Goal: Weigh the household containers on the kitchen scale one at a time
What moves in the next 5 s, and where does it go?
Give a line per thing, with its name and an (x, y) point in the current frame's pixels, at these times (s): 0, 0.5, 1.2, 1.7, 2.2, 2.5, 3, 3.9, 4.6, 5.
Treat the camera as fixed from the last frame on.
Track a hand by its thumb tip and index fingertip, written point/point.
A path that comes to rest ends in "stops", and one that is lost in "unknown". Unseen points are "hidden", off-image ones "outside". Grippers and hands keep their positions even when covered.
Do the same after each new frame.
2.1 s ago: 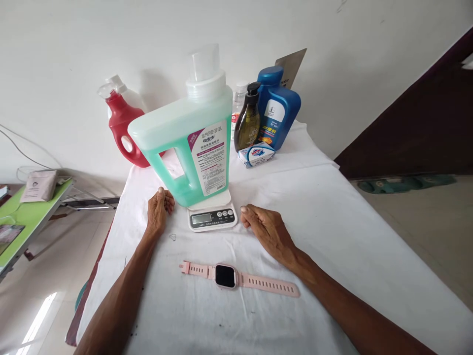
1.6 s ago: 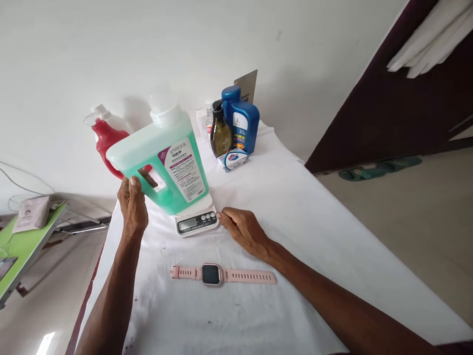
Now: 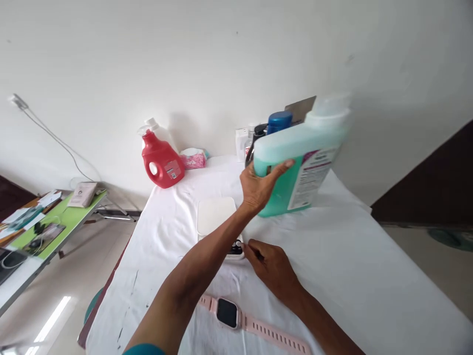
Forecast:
colorful wet wipes pack: (194, 158) (194, 158) (195, 156) (199, 158) (205, 168) (203, 175) (207, 184) (218, 210) stops
left hand: (294, 157)/(275, 171) (227, 157)/(220, 155) (214, 154)/(206, 152) (219, 163)/(199, 153) (203, 180)/(201, 158) (203, 188)/(194, 167) unknown
right hand: (243, 244)/(259, 261) (242, 243)/(259, 261) (245, 243)/(258, 262) (246, 242)/(260, 259) (247, 240)/(260, 258) (244, 240)/(260, 257) (245, 239)/(261, 255) (251, 235)/(265, 257) (249, 236)/(263, 258) (247, 233)/(262, 257)

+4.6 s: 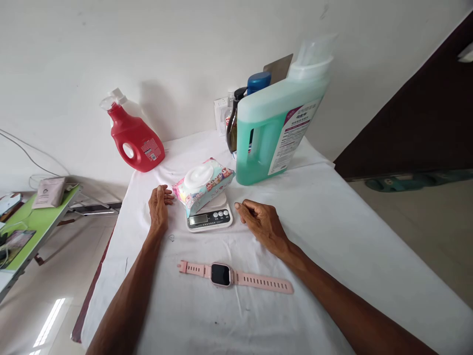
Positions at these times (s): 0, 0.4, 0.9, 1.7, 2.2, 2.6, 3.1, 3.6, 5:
colorful wet wipes pack: (204, 184) (204, 183) (198, 172) (211, 137) stops
red detergent bottle: (137, 140) (137, 140) (137, 140) (137, 140) (139, 141) (129, 158) (109, 165) (185, 156) (189, 152)
left hand: (159, 185)/(167, 188) (203, 194)/(174, 162) (197, 173)/(181, 167) (217, 127)/(199, 128) (123, 138)/(128, 151) (120, 153)/(124, 172) (77, 168)/(90, 197) (162, 152)/(155, 181) (166, 188)/(169, 207)

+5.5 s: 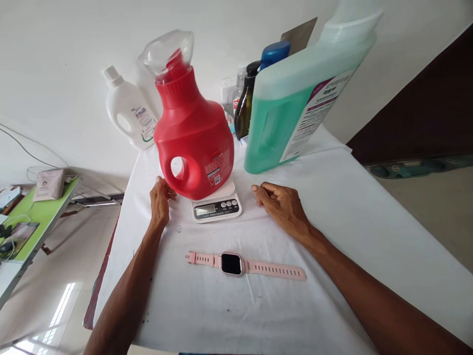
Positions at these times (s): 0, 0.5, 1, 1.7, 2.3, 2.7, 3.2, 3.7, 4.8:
red detergent bottle: (194, 138) (194, 138) (192, 92) (216, 110) stops
white detergent bottle: (131, 111) (131, 111) (131, 111) (131, 111) (133, 114) (115, 145) (110, 176) (181, 142) (183, 133)
left hand: (157, 176)/(170, 191) (180, 134)/(167, 164) (174, 81)/(166, 117) (171, 104)/(175, 120) (127, 108)/(125, 121) (106, 135)/(106, 148) (80, 175)/(76, 201) (160, 134)/(147, 165) (155, 172)/(164, 188)
right hand: (252, 186)/(264, 205) (256, 182)/(267, 201) (255, 181)/(272, 199) (253, 183)/(269, 203) (252, 183)/(266, 204) (252, 181)/(264, 202) (251, 183)/(262, 203) (256, 180)/(265, 200) (252, 185)/(262, 203)

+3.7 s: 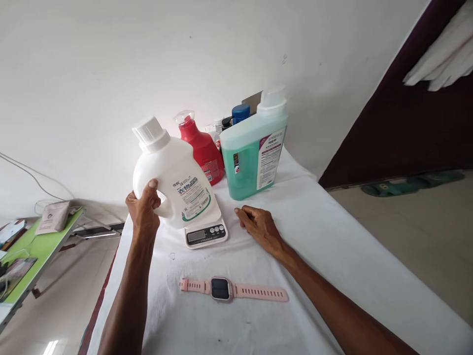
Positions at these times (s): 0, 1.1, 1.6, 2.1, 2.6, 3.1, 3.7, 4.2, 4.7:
white detergent bottle: (173, 179) (176, 172) (176, 172) (176, 172) (174, 178) (234, 168) (276, 168) (271, 171) (271, 171)
left hand: (156, 179)/(147, 199) (153, 202)/(162, 216) (161, 204)/(164, 220) (135, 203)/(156, 207) (160, 177)/(152, 198) (215, 169)/(196, 196) (266, 164)/(250, 182) (214, 176)/(218, 185) (250, 151)/(240, 160)
right hand: (235, 207)/(246, 225) (233, 212)/(243, 228) (232, 214)/(243, 230) (231, 212)/(243, 228) (265, 236)/(290, 252) (277, 245)/(297, 265) (276, 252)/(293, 275) (253, 247)/(274, 261) (235, 234)/(254, 244)

